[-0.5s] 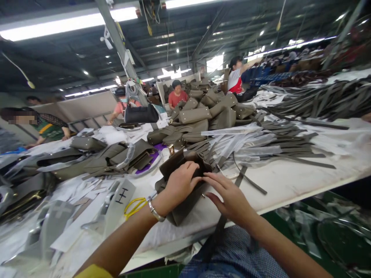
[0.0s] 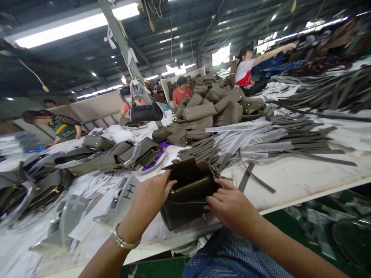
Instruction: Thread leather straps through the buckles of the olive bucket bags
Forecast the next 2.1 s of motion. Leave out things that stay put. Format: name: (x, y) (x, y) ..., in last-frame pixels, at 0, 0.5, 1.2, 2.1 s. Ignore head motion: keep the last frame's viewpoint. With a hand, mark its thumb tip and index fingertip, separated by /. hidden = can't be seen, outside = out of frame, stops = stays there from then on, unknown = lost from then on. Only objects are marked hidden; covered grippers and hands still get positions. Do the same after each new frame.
left hand: (172, 181)/(169, 172) (153, 178)/(151, 168) (194, 189)/(197, 167) (236, 128)/(241, 125)

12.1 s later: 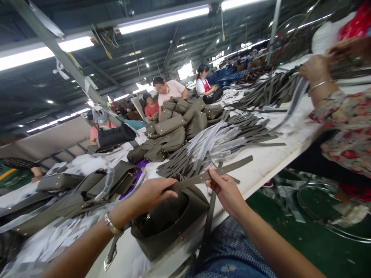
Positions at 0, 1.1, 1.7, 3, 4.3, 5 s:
olive bucket bag: (168, 224) (168, 224) (170, 222) (167, 223) (178, 202) (183, 199)
olive strap in clear sleeve: (183, 184) (190, 177) (175, 184) (180, 186) (178, 185) (185, 188)
left hand: (175, 192)/(177, 186) (188, 172)/(186, 179) (175, 186)/(172, 191) (179, 185)/(175, 187) (178, 187)/(179, 185) (180, 192)/(186, 187)
right hand: (211, 171)/(206, 175) (207, 166)/(201, 168) (183, 187)/(182, 183) (181, 193)/(181, 187) (184, 190)/(182, 184) (187, 191)/(185, 188)

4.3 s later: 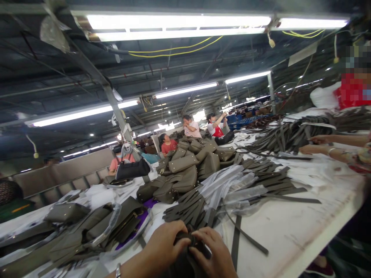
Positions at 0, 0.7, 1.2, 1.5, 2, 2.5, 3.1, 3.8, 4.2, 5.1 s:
olive bucket bag: (185, 265) (191, 260) (193, 268) outside outside (197, 259) (192, 264) outside outside outside
olive strap in clear sleeve: (187, 238) (194, 244) (192, 245) (197, 245) (202, 241) (206, 247) (195, 249) (191, 250) (194, 246) (192, 244)
left hand: (188, 241)/(188, 238) (189, 249)/(196, 243) (196, 257)/(198, 244) (193, 252)/(193, 242) (193, 250)/(192, 241) (189, 251)/(192, 242) (186, 253)/(189, 245) (190, 247)/(187, 258) (193, 246)/(189, 254) (191, 249)/(185, 255)
right hand: (193, 248)/(191, 237) (197, 250)/(195, 245) (200, 249)/(198, 250) (219, 248)/(217, 248) (233, 251)/(233, 254) unknown

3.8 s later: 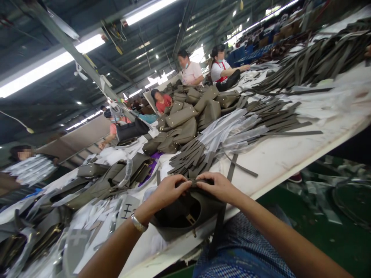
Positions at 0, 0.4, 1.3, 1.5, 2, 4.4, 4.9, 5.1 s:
olive bucket bag: (184, 214) (188, 211) (191, 205) (189, 204) (184, 203) hidden (157, 199) (157, 199)
olive strap in clear sleeve: (192, 184) (195, 181) (193, 180) (193, 178) (196, 178) hidden (163, 179) (164, 174)
right hand: (198, 183)/(196, 183) (200, 182)/(197, 181) (198, 180)/(201, 182) (197, 181)/(200, 183) (222, 172)/(214, 174) (207, 169)/(207, 174) (173, 172)/(170, 168) (160, 177)/(163, 178)

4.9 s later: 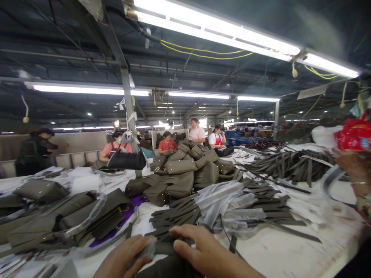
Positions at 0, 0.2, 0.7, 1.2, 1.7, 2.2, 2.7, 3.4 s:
olive strap in clear sleeve: (155, 248) (163, 242) (174, 233) (186, 239) (170, 239) (179, 230) (143, 216) (131, 235)
left hand: (149, 258)/(155, 244) (162, 249)/(169, 231) (161, 238)/(169, 227) (182, 249)/(188, 241) (155, 243)/(156, 247) (126, 233)/(132, 234) (144, 212)/(146, 206) outside
right hand: (177, 243)/(171, 233) (164, 246)/(161, 248) (181, 217)/(176, 211) (185, 226)/(181, 215) (179, 217)/(175, 193) (209, 210)/(217, 223) (139, 219)/(147, 227) (137, 241)/(148, 260)

